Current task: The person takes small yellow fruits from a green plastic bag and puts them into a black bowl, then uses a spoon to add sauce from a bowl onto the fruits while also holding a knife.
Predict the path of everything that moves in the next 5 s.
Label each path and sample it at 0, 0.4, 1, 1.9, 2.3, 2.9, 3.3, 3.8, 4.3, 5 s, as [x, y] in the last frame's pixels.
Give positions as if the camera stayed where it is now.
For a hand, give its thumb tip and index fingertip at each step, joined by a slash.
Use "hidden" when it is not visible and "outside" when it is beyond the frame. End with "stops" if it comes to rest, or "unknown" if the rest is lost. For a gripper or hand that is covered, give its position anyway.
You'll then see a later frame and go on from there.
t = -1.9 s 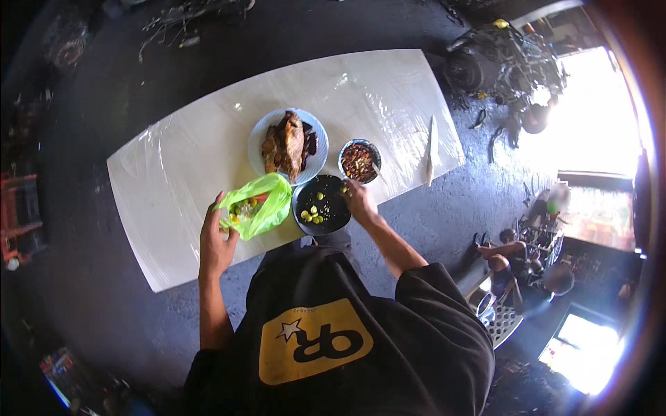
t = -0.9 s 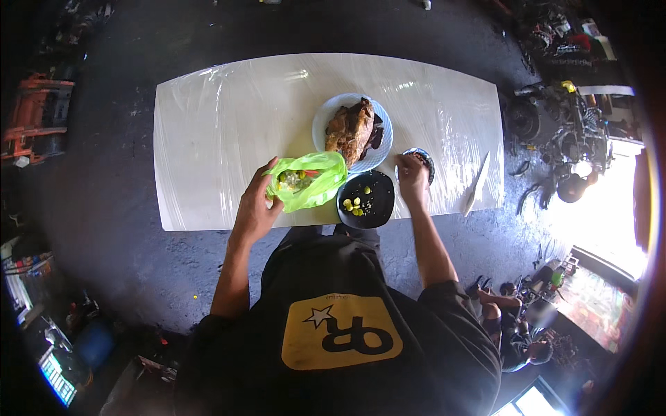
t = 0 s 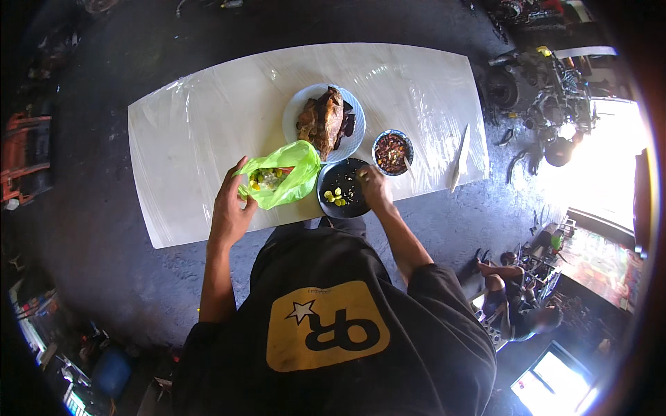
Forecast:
right hand: [360, 177]/[362, 169] [402, 150]/[401, 148] [385, 143]/[385, 141] [345, 202]/[349, 192] [354, 195]/[357, 186] [398, 157]/[401, 153] [400, 147]/[400, 147] [377, 146]/[377, 146] [344, 188]/[339, 179] [334, 203]/[335, 192]

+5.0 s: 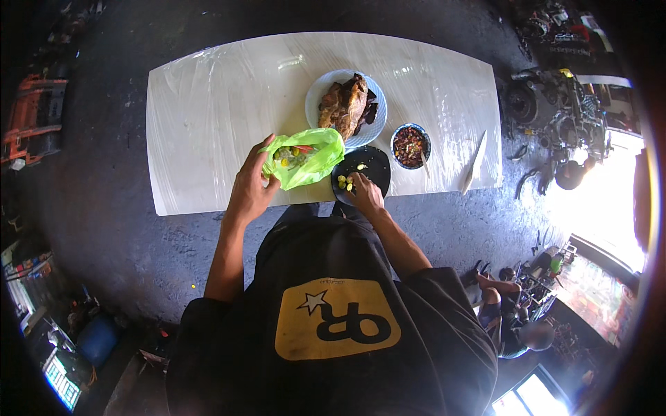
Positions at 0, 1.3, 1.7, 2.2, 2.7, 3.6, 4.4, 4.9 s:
left hand: [273, 174]/[272, 136] [279, 170]/[280, 132] [279, 170]/[281, 131] [275, 176]/[274, 137] [277, 171]/[273, 130] [275, 170]/[274, 131] [275, 170]/[273, 131] [277, 164]/[277, 123]
right hand: [347, 191]/[349, 180] [368, 179]/[369, 171] [416, 150]/[421, 148] [414, 149]/[419, 151] [329, 156]/[331, 149] [357, 190]/[362, 182] [362, 185]/[363, 180] [364, 187]/[365, 178]

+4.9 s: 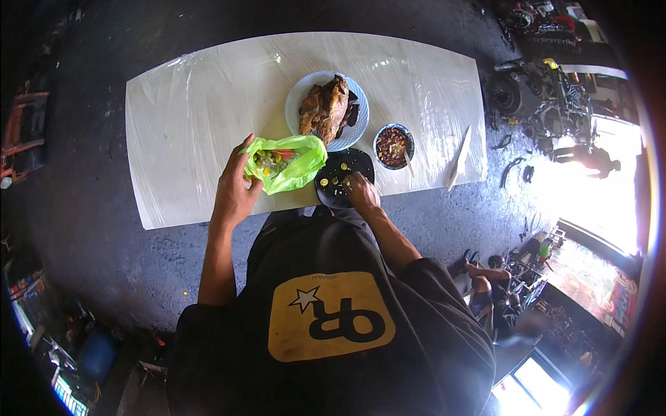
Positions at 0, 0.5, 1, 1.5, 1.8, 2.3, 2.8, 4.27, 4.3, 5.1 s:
small yellow-green citrus half: [324, 182] [324, 182] [324, 182] [324, 182] [324, 182] [327, 179] [355, 177] hidden hidden hidden
right hand: [347, 187]/[347, 178] [400, 148]/[403, 142] [394, 139]/[398, 143] [384, 139]/[385, 141] [331, 154]/[330, 147] [326, 181]/[327, 173] [353, 181]/[356, 174] [373, 140]/[373, 139] [363, 143]/[362, 140] [340, 170]/[342, 165]

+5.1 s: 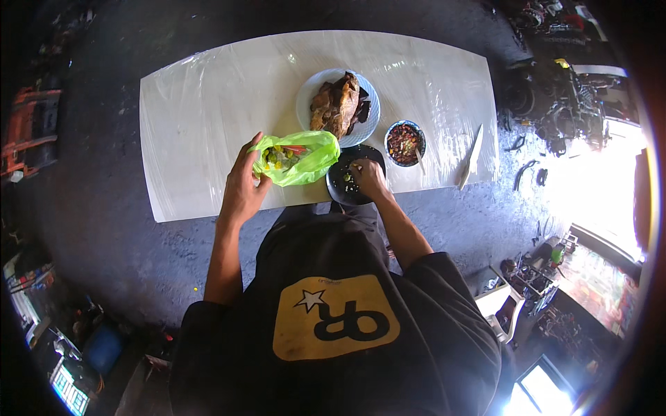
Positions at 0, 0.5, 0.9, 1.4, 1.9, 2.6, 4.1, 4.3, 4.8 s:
left hand: [266, 173]/[262, 137] [271, 174]/[269, 134] [272, 176]/[268, 135] [267, 178]/[262, 140] [273, 172]/[267, 135] [266, 176]/[260, 139] [265, 182]/[256, 143] [258, 185]/[248, 149] [262, 195]/[249, 161]
right hand: [351, 167]/[354, 162] [360, 166]/[362, 158] [412, 146]/[413, 141] [411, 137]/[414, 139] [326, 149]/[329, 148] [374, 168]/[376, 162] [379, 148]/[384, 140] [419, 164]/[428, 163] [420, 161]/[419, 162]

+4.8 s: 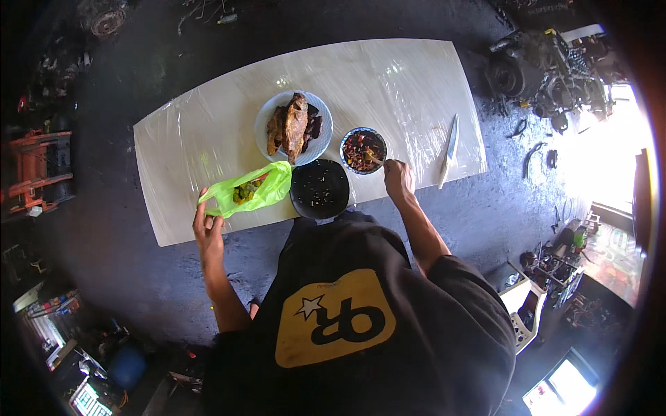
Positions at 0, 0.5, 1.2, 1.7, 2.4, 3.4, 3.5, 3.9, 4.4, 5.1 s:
metal spoon: [377, 160] [374, 160] [374, 160] [377, 158] [360, 133] [375, 158] [373, 153] [374, 142] [378, 150] [380, 148]
left hand: [221, 217]/[208, 190] [231, 232]/[219, 214] [237, 231]/[228, 215] [234, 232]/[225, 216] [237, 237]/[222, 219] [237, 238]/[221, 217] [238, 239]/[223, 217] [236, 241]/[221, 220] [241, 239]/[223, 215] [243, 236]/[229, 216]
right hand: [386, 165]/[386, 166] [381, 162]/[381, 165] [385, 163]/[383, 165] [389, 159]/[386, 159] [371, 127]/[367, 127] [393, 156]/[384, 154] [393, 152]/[384, 149] [391, 147]/[386, 145] [391, 156]/[386, 154] [396, 156]/[392, 152]

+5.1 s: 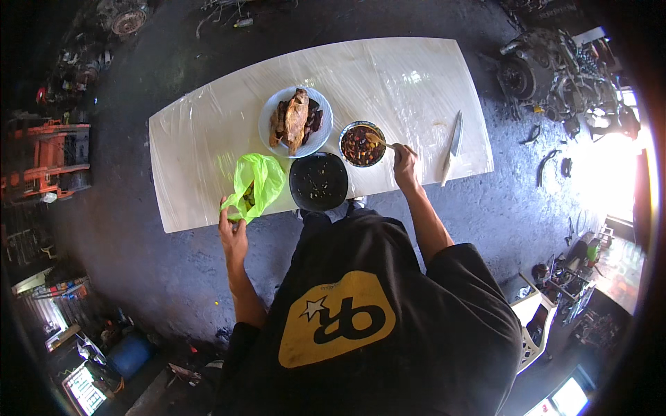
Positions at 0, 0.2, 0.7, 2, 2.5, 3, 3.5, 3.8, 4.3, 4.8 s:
green plastic bag: [255, 186] [256, 185] [254, 188] [254, 186] [247, 200] [256, 257] [289, 249] [285, 240] [263, 256] [249, 265]
shallow black bowl: [318, 181] [318, 181] [318, 181] [318, 181] [318, 181] [316, 185] [266, 219] [259, 211] [219, 241] [218, 239]
white-handled kitchen knife: [453, 148] [453, 148] [453, 148] [453, 148] [453, 148] [453, 148] [453, 148] [453, 148] [430, 138] hidden
left hand: [240, 220]/[229, 200] [240, 219]/[228, 199] [243, 223]/[230, 202] [238, 219]/[224, 198] [223, 239]/[205, 223] [221, 265]/[218, 257] [236, 235]/[242, 227] [257, 182]/[258, 176] [220, 195]/[222, 189] [217, 264]/[223, 257]
right hand: [397, 151]/[393, 147] [392, 155]/[389, 153] [400, 152]/[397, 149] [398, 144]/[396, 139] [351, 194]/[357, 192] [337, 202]/[336, 211] [296, 234]/[299, 238] [378, 180]/[382, 178] [438, 163]/[443, 160] [403, 114]/[411, 107]

